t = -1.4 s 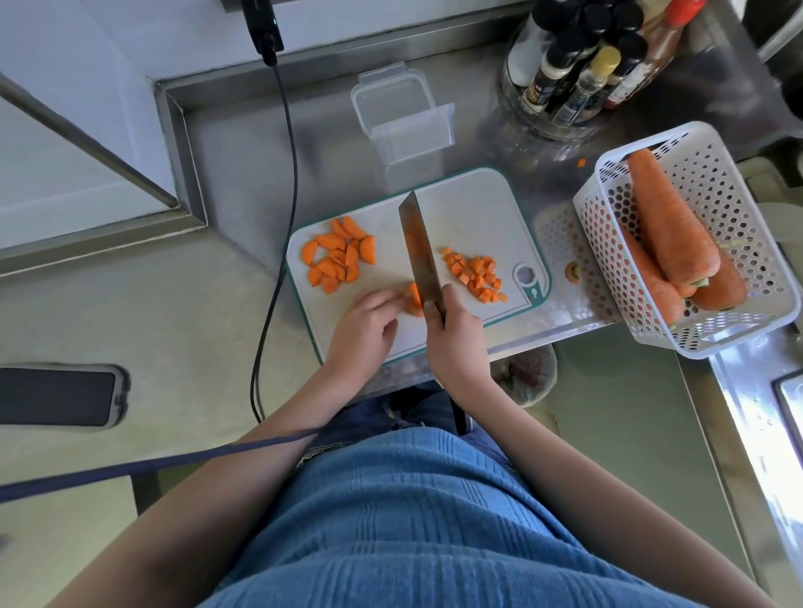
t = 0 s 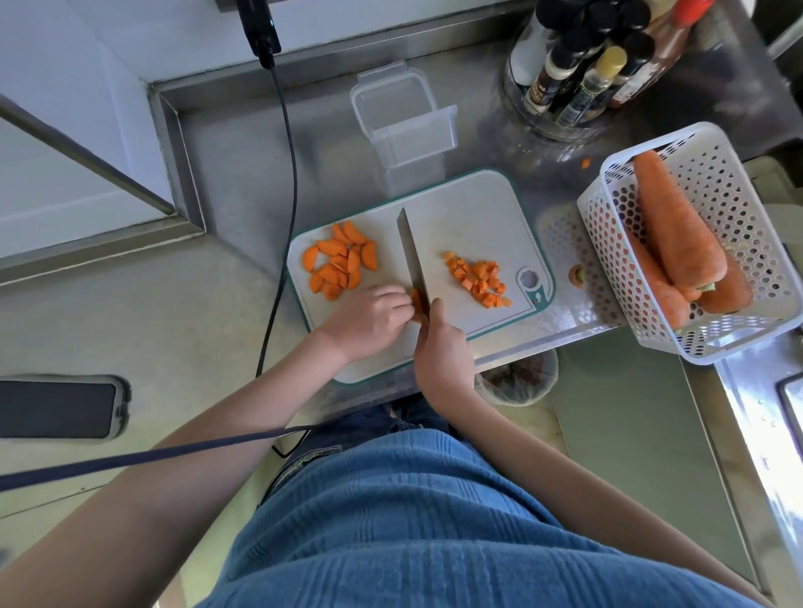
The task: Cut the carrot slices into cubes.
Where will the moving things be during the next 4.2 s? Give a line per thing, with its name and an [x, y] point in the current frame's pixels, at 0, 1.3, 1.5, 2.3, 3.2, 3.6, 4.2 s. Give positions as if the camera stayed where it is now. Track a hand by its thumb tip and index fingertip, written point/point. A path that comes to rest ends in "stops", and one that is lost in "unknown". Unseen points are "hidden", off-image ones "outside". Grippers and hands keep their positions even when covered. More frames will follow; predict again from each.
kitchen cleaver with black handle: [419, 286] [469, 285] [473, 287] [493, 302] [485, 311] [456, 296] [438, 292]
left hand: [404, 308]/[402, 320] [395, 310]/[422, 288] [403, 326]/[424, 298] [417, 320]/[440, 272] [425, 324]/[416, 294] [406, 338]/[398, 288] [407, 333]/[390, 292]
right hand: [434, 326]/[430, 323] [465, 303]/[476, 312] [470, 305]/[479, 313] [491, 321]/[499, 332] [484, 329]/[493, 340] [461, 317]/[468, 322] [441, 309]/[449, 318]

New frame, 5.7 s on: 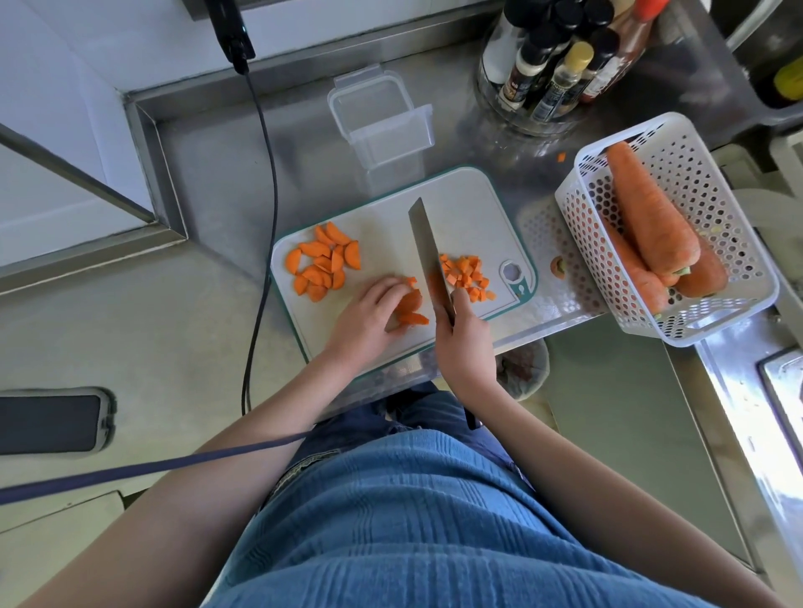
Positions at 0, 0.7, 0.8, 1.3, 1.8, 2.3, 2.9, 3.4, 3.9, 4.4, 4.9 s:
kitchen cleaver with black handle: [437, 283] [422, 284] [422, 284] [416, 283] [418, 278] [414, 282] [412, 283] [443, 270] [414, 281] [410, 285] [404, 285]
left hand: [409, 323]/[407, 289] [400, 318]/[403, 304] [400, 319]/[404, 305] [401, 318]/[399, 309] [406, 318]/[397, 302] [405, 315]/[395, 303] [396, 307]/[391, 308] [407, 321]/[395, 300] [401, 316]/[386, 291] [395, 316]/[388, 304] [391, 315]/[389, 305]
right hand: [441, 305]/[444, 314] [426, 304]/[432, 313] [426, 306]/[432, 315] [432, 314]/[427, 310] [422, 299]/[429, 311] [419, 303]/[424, 312] [421, 307]/[422, 309] [449, 286]/[452, 290] [419, 302]/[423, 309] [415, 304]/[421, 314] [418, 315]/[415, 312]

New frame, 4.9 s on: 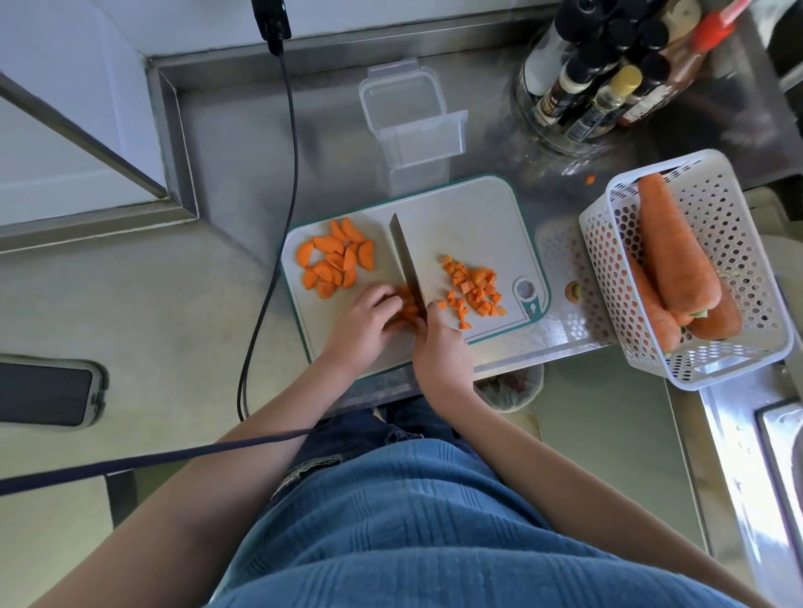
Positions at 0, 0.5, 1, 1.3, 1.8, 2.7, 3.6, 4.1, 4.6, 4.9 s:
kitchen cleaver with black handle: [417, 293] [461, 282] [420, 294] [416, 295] [414, 298] [455, 285] [405, 288] [405, 288] [441, 282] [458, 286]
left hand: [399, 321]/[398, 311] [405, 323]/[397, 308] [396, 320]/[388, 297] [394, 318]/[389, 296] [393, 320]/[389, 295] [402, 313]/[390, 283] [386, 306]/[384, 299] [388, 314]/[386, 300] [398, 303]/[389, 290] [396, 292]/[407, 283]
right hand: [427, 326]/[424, 322] [462, 304]/[463, 312] [424, 315]/[426, 325] [421, 314]/[423, 323] [419, 322]/[419, 326] [457, 305]/[457, 311] [415, 320]/[412, 309] [410, 313]/[410, 309] [441, 294]/[442, 283] [483, 299]/[483, 282]

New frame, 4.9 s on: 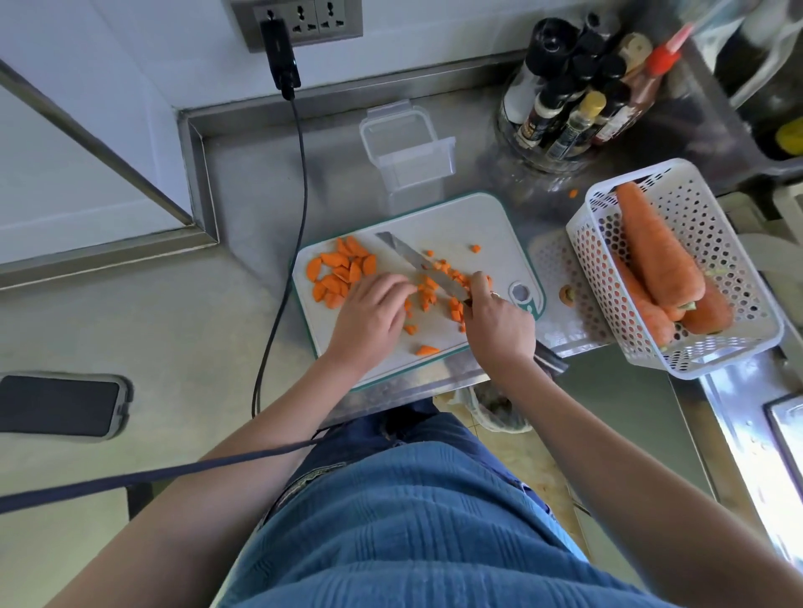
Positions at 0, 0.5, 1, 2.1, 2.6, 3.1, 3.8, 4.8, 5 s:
kitchen cleaver with black handle: [455, 291] [475, 305] [492, 312] [500, 304] [511, 298] [483, 309] [476, 310] [436, 312] [437, 312]
bunch of carrot strips: [408, 303] hidden hidden [402, 307] [444, 281] hidden hidden hidden hidden
pile of diced carrot: [454, 286] [454, 286] [454, 286] [454, 286] [454, 286] [454, 286] [483, 276] [477, 278] [477, 278]
small carrot strip: [425, 351] [425, 351] [425, 351] [425, 351] [425, 351] [422, 346] [417, 341] [419, 320] [418, 320]
left hand: [398, 297]/[408, 288] [442, 299]/[431, 298] [396, 287]/[406, 277] [401, 329]/[400, 292] [452, 290]/[449, 266] [431, 304]/[439, 296] [409, 350]/[410, 343] [410, 322]/[408, 322] [410, 323]/[408, 323]
right hand: [479, 302]/[479, 286] [499, 315]/[490, 283] [515, 320]/[515, 303] [505, 314]/[516, 312] [511, 310]/[523, 310] [502, 321]/[502, 304] [479, 312]/[485, 322] [445, 326]/[455, 339] [446, 325]/[455, 338]

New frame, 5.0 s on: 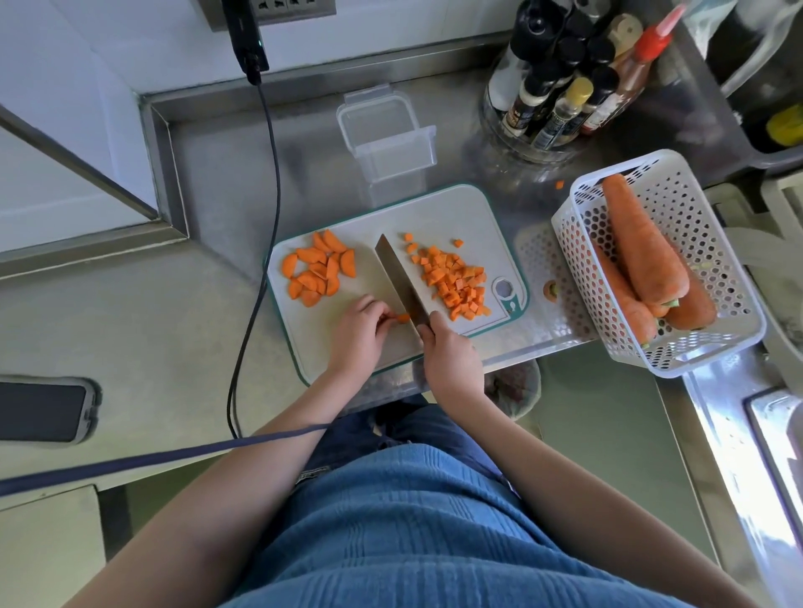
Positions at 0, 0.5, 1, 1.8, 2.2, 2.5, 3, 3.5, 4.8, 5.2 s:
kitchen cleaver with black handle: [417, 311] [414, 310] [409, 315] [455, 298] [442, 315] [442, 313] [433, 325] [453, 300] [496, 287] [464, 307]
left hand: [390, 321]/[388, 321] [384, 324]/[384, 321] [389, 322]/[388, 320] [392, 298]/[396, 293] [383, 311]/[383, 300] [425, 314]/[417, 309] [387, 273]/[395, 268] [391, 319]/[396, 315] [423, 333]/[426, 323] [403, 331]/[406, 327]
right hand: [427, 324]/[435, 337] [421, 324]/[431, 339] [416, 330]/[427, 341] [459, 312]/[461, 320] [452, 351]/[468, 316] [458, 350]/[468, 311] [440, 335]/[454, 331] [463, 306]/[467, 317] [499, 301]/[498, 313] [471, 318]/[477, 333]

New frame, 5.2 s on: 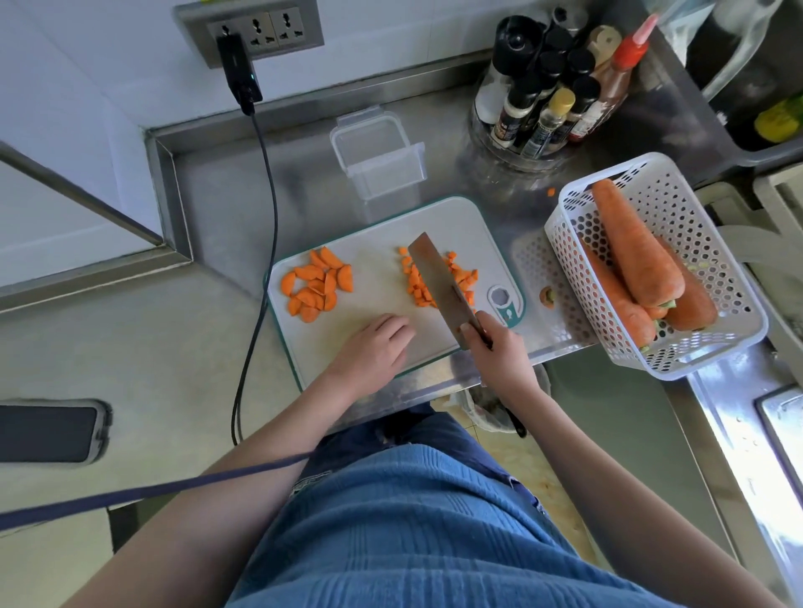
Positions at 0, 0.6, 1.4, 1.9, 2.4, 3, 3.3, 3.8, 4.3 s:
kitchen cleaver with black handle: [459, 316] [447, 305] [440, 308] [433, 306] [436, 306] [437, 304] [437, 304] [431, 312] [433, 306]
half-moon carrot slice: [345, 278] [345, 278] [351, 277] [364, 343] stops
half-moon carrot slice: [330, 258] [330, 258] [330, 258] [330, 258] [337, 264] [363, 283] [369, 336] [370, 341] [371, 335]
left hand: [400, 342]/[403, 338] [332, 310]/[331, 288] [357, 295]/[353, 270] [377, 356]/[370, 323] [341, 269]/[337, 253] [365, 299]/[366, 268] [373, 353]/[377, 320] [375, 358]/[374, 328] [313, 326]/[325, 296]
right hand: [467, 327]/[472, 342] [455, 316]/[461, 331] [449, 319]/[448, 332] [440, 319]/[442, 332] [445, 318]/[451, 334] [445, 315]/[451, 334] [443, 315]/[447, 331] [438, 323]/[446, 340] [440, 317]/[443, 331]

